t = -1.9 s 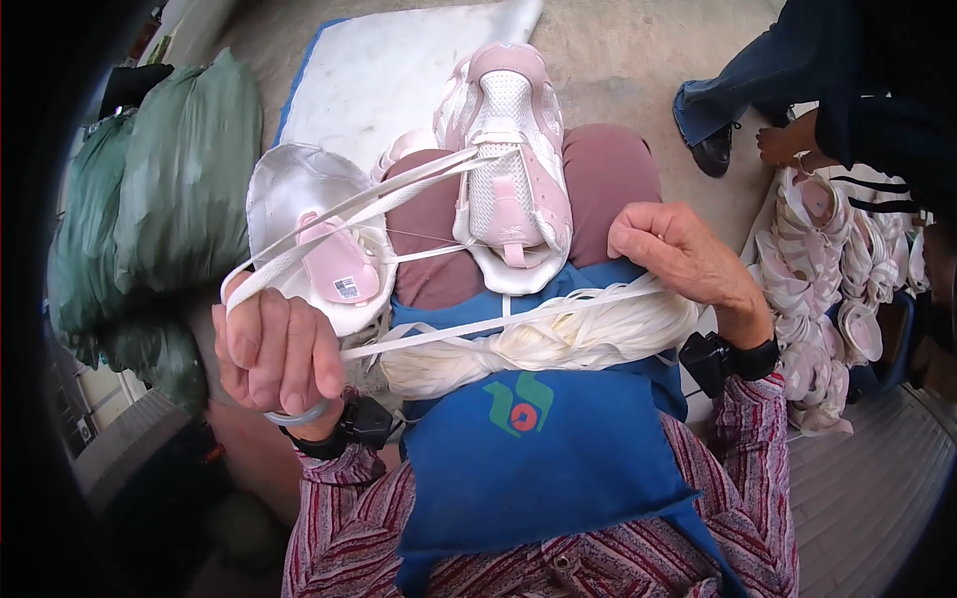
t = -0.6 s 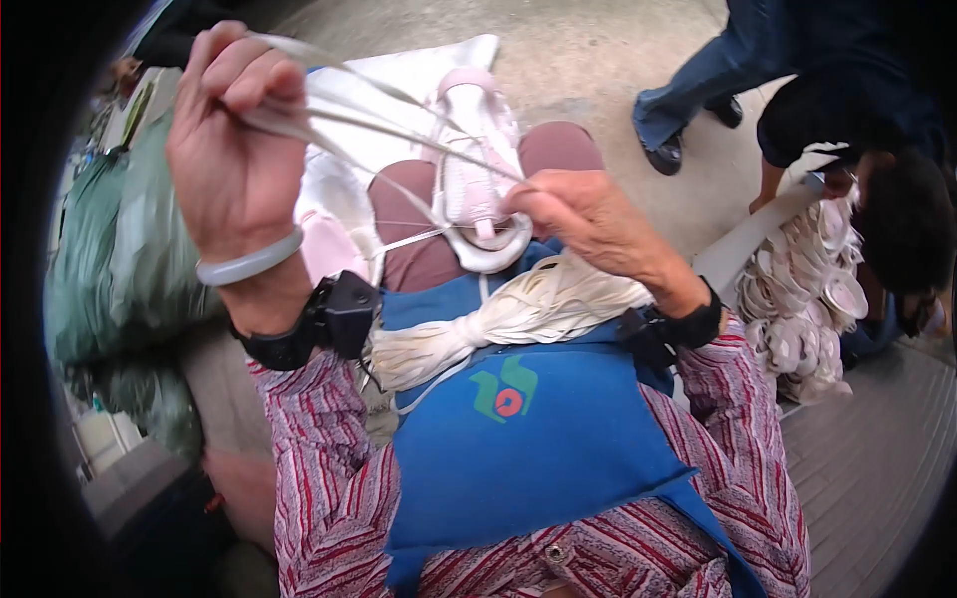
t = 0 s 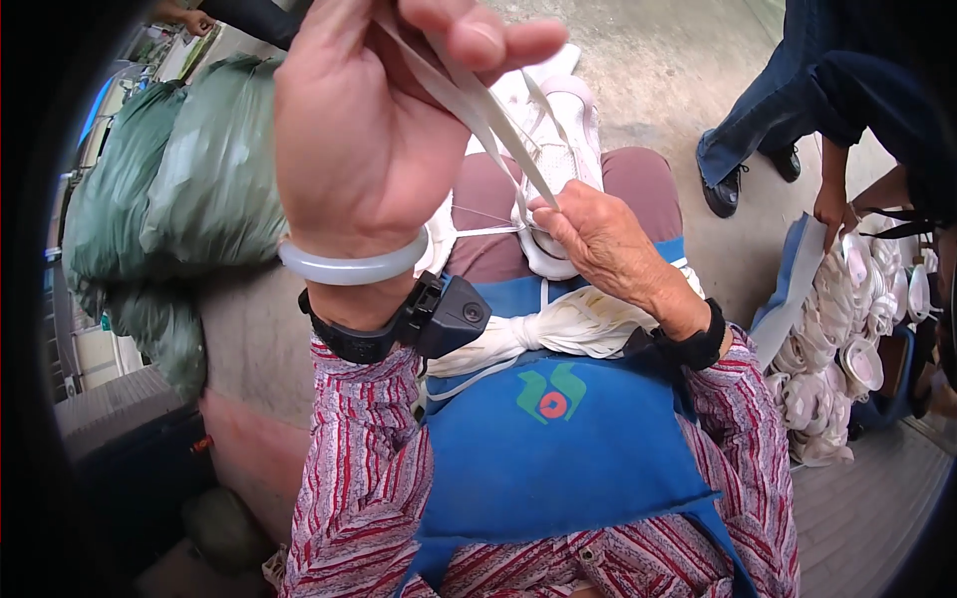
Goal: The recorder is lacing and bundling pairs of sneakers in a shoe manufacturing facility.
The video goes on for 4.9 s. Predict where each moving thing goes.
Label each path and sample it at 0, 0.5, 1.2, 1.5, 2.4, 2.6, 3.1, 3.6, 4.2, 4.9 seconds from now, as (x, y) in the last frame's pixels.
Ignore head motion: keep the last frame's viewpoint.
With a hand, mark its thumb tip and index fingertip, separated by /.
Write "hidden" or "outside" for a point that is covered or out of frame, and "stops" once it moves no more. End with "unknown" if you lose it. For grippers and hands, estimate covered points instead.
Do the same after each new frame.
flat white shoelace: (486, 105) (410, 81) (410, 93) (424, 90) (404, 106) (408, 98) (435, 64) (533, 8) (788, 51) (881, 107)
left hand: outside (267, 54)/(300, 144) (229, 92)/(230, 243) (241, 82)/(252, 201) (230, 145)/(279, 240) (250, 154)/(302, 218) (315, 130)/(356, 172) (420, 120)/(452, 168) (544, 138)/(599, 177) (550, 144)/(569, 155)
right hand: (544, 214)/(547, 221) (599, 188)/(589, 166) (533, 167)/(527, 138) (518, 164)/(520, 153) (542, 113)/(537, 117) (547, 85)/(531, 78) (588, 12)/outside outside unknown

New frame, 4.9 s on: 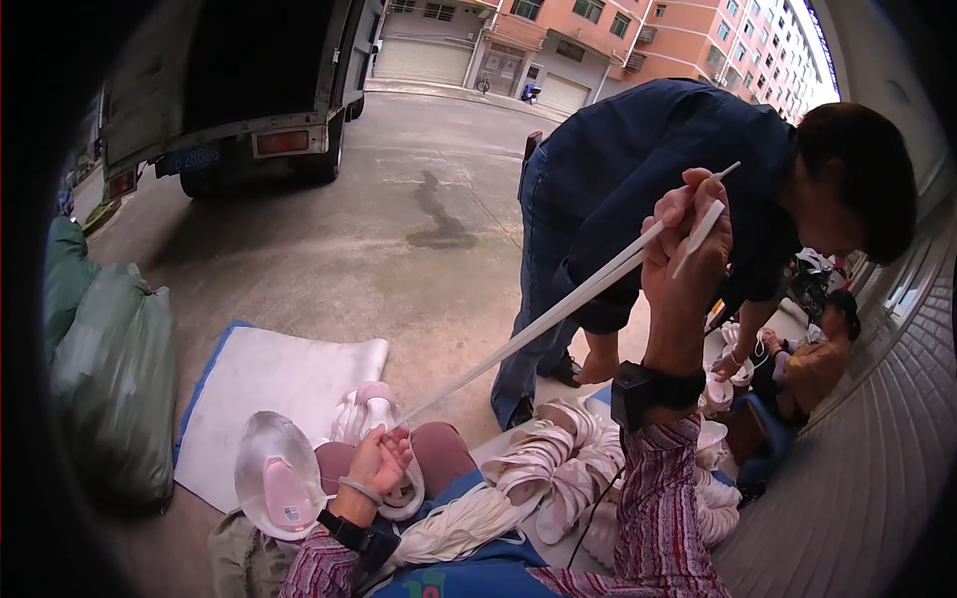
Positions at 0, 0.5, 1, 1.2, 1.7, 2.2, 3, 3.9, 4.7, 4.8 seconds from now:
pink and white sneaker upper: (380, 422) (380, 422) (380, 422) (380, 422) (380, 422) (380, 422) (391, 455) (385, 458) (392, 424) (378, 431)
flat white shoelace: (546, 321) (533, 376) (321, 438) (334, 433) (365, 436) (376, 432) (441, 436) (438, 463) (411, 457) (397, 450)
left hand: (381, 423)/(395, 429) (428, 437)/(440, 430) (162, 447)/(184, 454) unknown
right hand: (720, 182)/(691, 172) (762, 237)/(768, 192) (660, 269)/(625, 277) (504, 356)/(492, 374) (413, 411)/(419, 408) (405, 429)/(408, 427) (379, 435)/(380, 433) (376, 429)/(382, 422) (374, 448)/(375, 441) (359, 466)/(359, 456)

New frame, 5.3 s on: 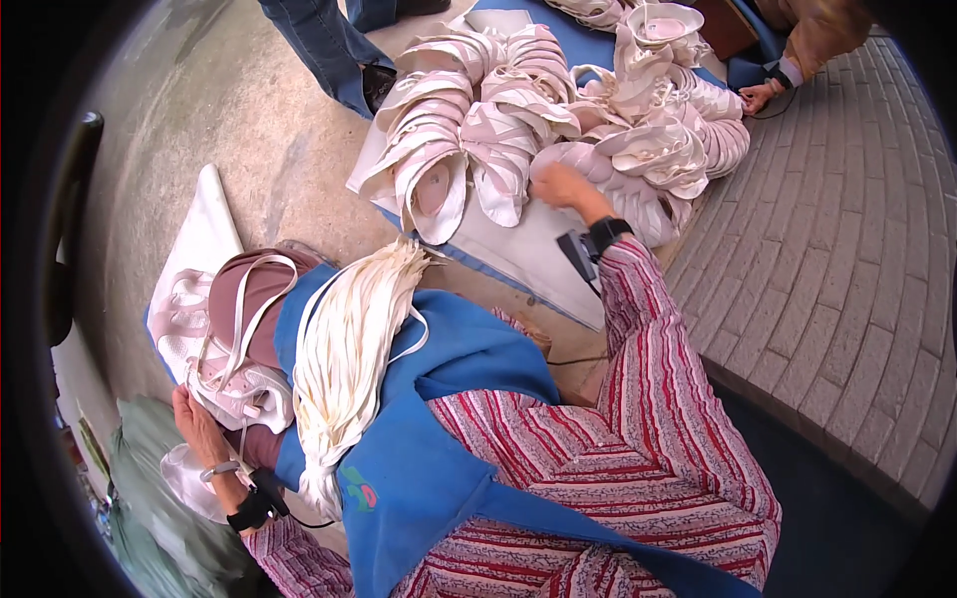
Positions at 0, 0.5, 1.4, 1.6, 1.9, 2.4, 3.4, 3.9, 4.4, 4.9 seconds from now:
pink and white sneaker upper: (221, 371) (216, 370) (222, 366) (225, 368) (234, 363) stops
flat white shoelace: (236, 347) (228, 348) (241, 347) (249, 351) (263, 348) stops
large bundle of pink sneaker uppers: (628, 176) (631, 172) (622, 209) (607, 218) (575, 218) (626, 165) (518, 178) (618, 141) (518, 183) (511, 201)
right hand: (541, 189)/(550, 193) (653, 213)/(674, 208) (614, 243)/(611, 251) (627, 240)/(613, 247) (661, 201)/(648, 225) (802, 197)/(745, 149) (603, 118)/(588, 122) (729, 80)/(703, 75) (491, 154)/(503, 174) (537, 187)/(574, 155)

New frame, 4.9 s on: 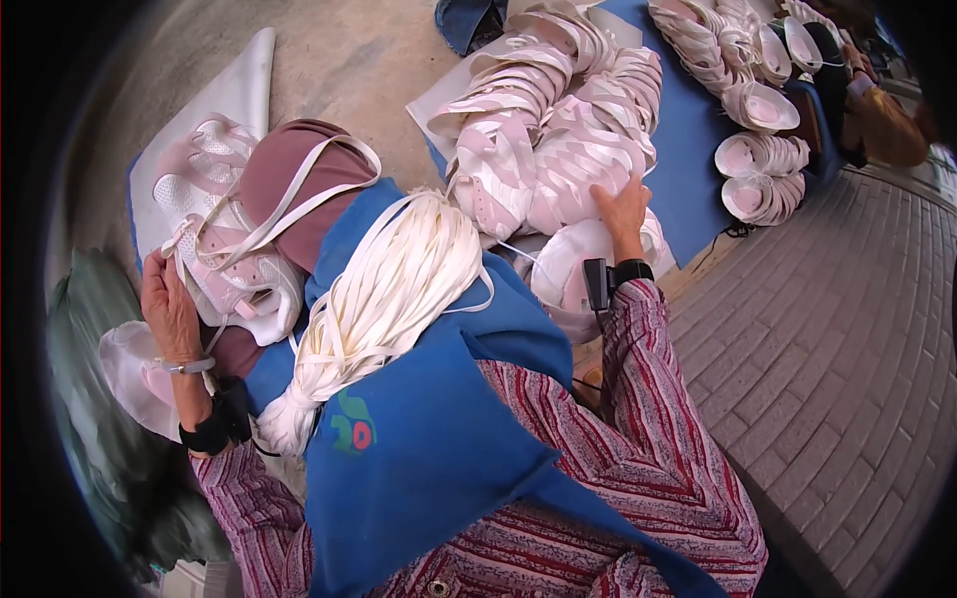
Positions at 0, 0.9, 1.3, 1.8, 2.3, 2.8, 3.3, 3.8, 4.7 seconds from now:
pink and white sneaker upper: (227, 248) (224, 244) (222, 247) (228, 243) (229, 235) (209, 251) stops
flat white shoelace: (257, 239) (258, 232) (256, 236) (264, 234) (271, 227) (232, 229) (202, 221) (191, 234) (188, 350)
large bundle of pink sneaker uppers: (565, 194) (623, 172) (587, 170) (552, 154) (585, 166) (472, 173) (472, 173) (472, 173) hidden
left hand: (170, 257)/(175, 244) (168, 252)/(174, 243) (167, 258)/(173, 248) (171, 253)/(177, 242) (188, 237)/(191, 233) (191, 263)/(193, 260) (210, 289)/(208, 294) (264, 338)/(257, 344) (141, 428)/(134, 426)
right hand: (592, 192)/(634, 179) (762, 141)/(783, 131) (689, 123)/(707, 124) (593, 92)/(642, 80) (647, 113)/(663, 117) (435, 90)/(430, 79) (286, 242)/(286, 219) (381, 118)/(377, 97) (201, 258)/(188, 252)

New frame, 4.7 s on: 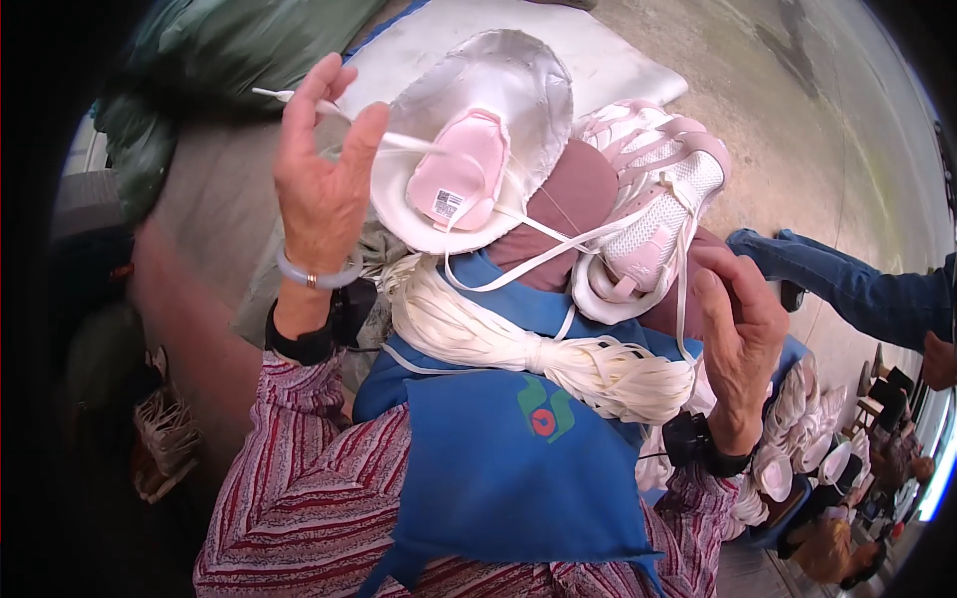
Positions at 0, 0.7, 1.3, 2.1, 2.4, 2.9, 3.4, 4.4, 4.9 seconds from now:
pink and white sneaker upper: (655, 224) (660, 233) (664, 230) (694, 199) (690, 194) (691, 244) (692, 248) (671, 217) (663, 199)
pink and white sneaker upper: (471, 147) (489, 186) (466, 172) (466, 172) (466, 172) (466, 172) (466, 172) (466, 172) (469, 157)
flat white shoelace: (591, 236) (616, 232) (684, 209) (604, 215) (604, 210) (528, 276) (618, 274) (608, 213) (729, 175)
tied stack of pink sneaker uppers: (610, 132) (610, 132) (610, 132) (610, 132) (610, 132) (610, 132) (460, 143) (603, 165) hidden
left hand: (393, 112)/(371, 87) (422, 209)/(431, 170) (616, 280)/(626, 217) (664, 264)/(668, 234) (664, 267)/(668, 235) (361, 171)/(362, 161) (443, 179)/(418, 152) (533, 264)/(540, 227) (588, 243)/(623, 173)
right hand: (708, 276)/(706, 254) (679, 274)/(699, 252) (687, 276)/(697, 240) (723, 264)/(718, 250) (719, 260)/(714, 246) (713, 277)/(712, 252) (712, 280)/(716, 260) (734, 258)/(738, 226) (738, 185)/(743, 151)

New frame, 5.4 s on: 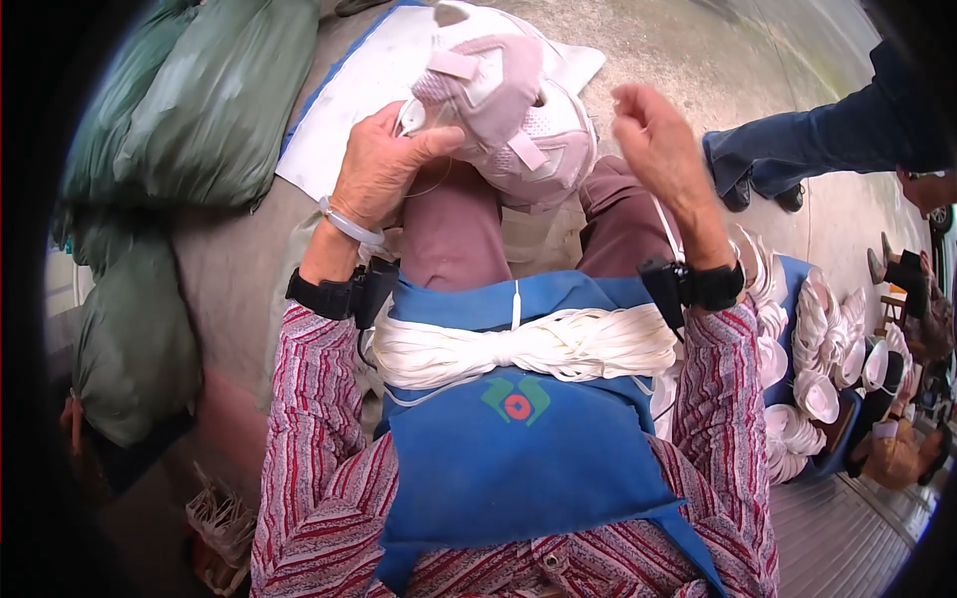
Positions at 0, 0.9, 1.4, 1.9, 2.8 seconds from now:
pink and white sneaker upper: (550, 149) (533, 150) (498, 138) (365, 153) (405, 220)
pink and white sneaker upper: (476, 82) (397, 48) (319, 44) (190, 153) (347, 262)
flat white shoelace: (667, 232) outside outside (375, 129) hidden
tied stack of pink sneaker uppers: hidden (378, 187) (368, 194) (292, 230) (316, 293)
left hand: (466, 129)/(452, 116) (389, 109)/(372, 112) (295, 122)/(304, 131) (200, 193)/(208, 216) (406, 280)/(390, 267)
right hand: (616, 116)/(615, 100) (597, 134)/(583, 144) (585, 130)/(586, 142) (559, 177)/(547, 182) (587, 214)/(579, 214)

